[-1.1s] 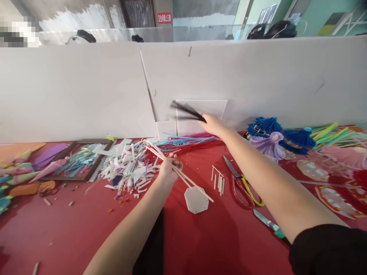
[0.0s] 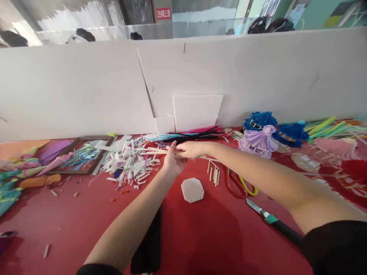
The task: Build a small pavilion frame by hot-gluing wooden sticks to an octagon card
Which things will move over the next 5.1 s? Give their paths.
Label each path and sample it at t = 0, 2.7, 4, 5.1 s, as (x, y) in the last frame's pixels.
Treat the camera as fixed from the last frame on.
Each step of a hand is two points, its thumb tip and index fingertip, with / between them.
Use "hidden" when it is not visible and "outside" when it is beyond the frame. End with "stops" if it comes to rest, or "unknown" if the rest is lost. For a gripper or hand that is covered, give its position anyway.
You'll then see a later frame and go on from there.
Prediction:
long wooden stick bunch: (174, 153) (191, 166) stops
white octagon card: (192, 190) (186, 204) (187, 206) (186, 203)
pink hot glue gun: hidden (241, 208) (234, 197) hidden
left hand: (176, 143)/(180, 143) (188, 213)/(187, 193) (187, 213)/(185, 195) (185, 209)/(185, 192)
right hand: (176, 157)/(177, 157) (233, 213)/(232, 217) (246, 224)/(243, 219) unknown

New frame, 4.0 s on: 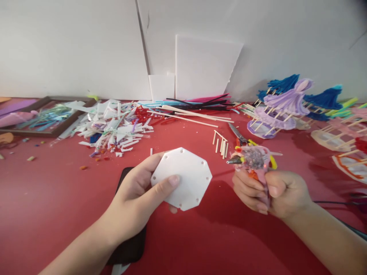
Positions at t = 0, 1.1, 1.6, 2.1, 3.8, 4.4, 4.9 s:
white octagon card: (182, 179) (180, 176) (177, 169) (180, 175) (177, 174) stops
pink hot glue gun: (254, 161) hidden hidden (263, 192) (257, 187) (258, 172) (261, 170)
left hand: (182, 173)/(181, 154) (179, 170)/(180, 152) (184, 171)/(177, 158) (185, 178)/(182, 174) (181, 173)/(176, 165) (183, 169)/(179, 162) (183, 171)/(180, 162)

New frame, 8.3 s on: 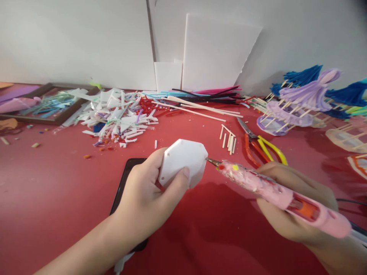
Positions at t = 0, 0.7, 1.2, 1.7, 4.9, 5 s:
white octagon card: (183, 163) (184, 164) (184, 164) (184, 164) (192, 184) (192, 186)
pink hot glue gun: (276, 194) (278, 194) (277, 193) (275, 192) (284, 169) (284, 169)
left hand: (181, 170)/(179, 165) (183, 169)/(180, 163) (184, 168)/(181, 163) (183, 169)/(181, 163) (193, 182)/(189, 156) (193, 189)/(194, 163)
right hand: (264, 184)/(269, 194) (271, 183)/(277, 197) (267, 186)/(281, 203) (266, 185)/(258, 185) (274, 147)/(278, 152) (255, 140)/(256, 143)

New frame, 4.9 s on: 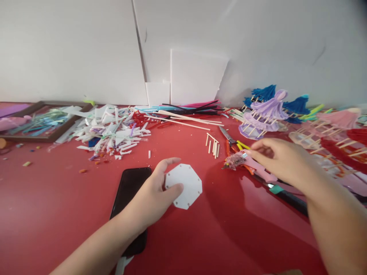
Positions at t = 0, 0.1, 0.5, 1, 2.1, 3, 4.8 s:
white octagon card: (183, 186) (184, 188) (187, 196) (190, 200) (198, 208) (198, 208) (183, 187)
pink hot glue gun: (252, 165) (252, 165) (252, 165) (252, 165) (252, 165) (252, 165) (243, 133)
short wooden stick: hidden hidden hidden (213, 152) (212, 189) (210, 192) (189, 164)
left hand: (184, 183)/(180, 163) (185, 190)/(185, 168) (198, 202)/(192, 179) (201, 221)/(195, 186) (198, 232)/(204, 203) (199, 233)/(204, 204) (186, 202)/(185, 173)
right hand: (245, 150)/(249, 154) (232, 145)/(233, 147) (217, 146)/(216, 148) (216, 158)/(210, 145) (215, 191)/(213, 189) (214, 194)/(210, 194) (246, 148)/(255, 153)

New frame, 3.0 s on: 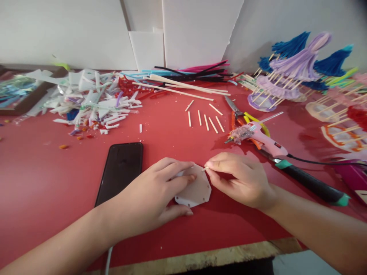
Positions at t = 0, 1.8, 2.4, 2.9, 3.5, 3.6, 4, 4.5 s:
white octagon card: (192, 185) (175, 164) (178, 162) (173, 151) (174, 156) (174, 157) stops
pink hot glue gun: (257, 138) (254, 98) (264, 133) (263, 164) (249, 165) (249, 165) (245, 167) (245, 166)
short wooden stick: (207, 168) (183, 137) (189, 138) (182, 135) (188, 138) (188, 138) (190, 138) (193, 141)
left hand: (192, 209)/(199, 180) (178, 180)/(178, 148) (179, 179)/(179, 151) (171, 154)/(159, 133) (173, 155)/(165, 150) (173, 156)/(165, 149) (173, 157)/(164, 152) (173, 159)/(165, 153)
right hand: (211, 171)/(206, 171) (255, 118)/(267, 122) (239, 142)/(241, 146) (240, 158)/(237, 155) (242, 159)/(236, 156) (242, 159)/(236, 156) (242, 160)/(238, 158) (242, 158)/(242, 163)

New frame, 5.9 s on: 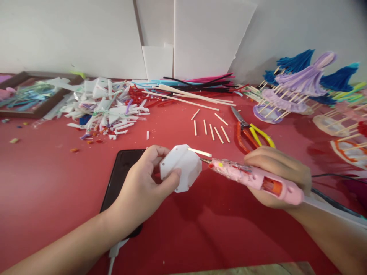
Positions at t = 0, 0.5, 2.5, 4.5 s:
white octagon card: (181, 168) (174, 161) (178, 165) (185, 181)
pink hot glue gun: (253, 177) (260, 175) hidden (268, 141)
short wooden stick: (200, 152) (183, 140) (189, 146) (186, 157)
left hand: (177, 168)/(172, 162) (174, 162)/(167, 154) (177, 166)/(178, 161) (189, 199)/(178, 147)
right hand: (247, 171)/(248, 173) (249, 169)/(245, 166) unknown

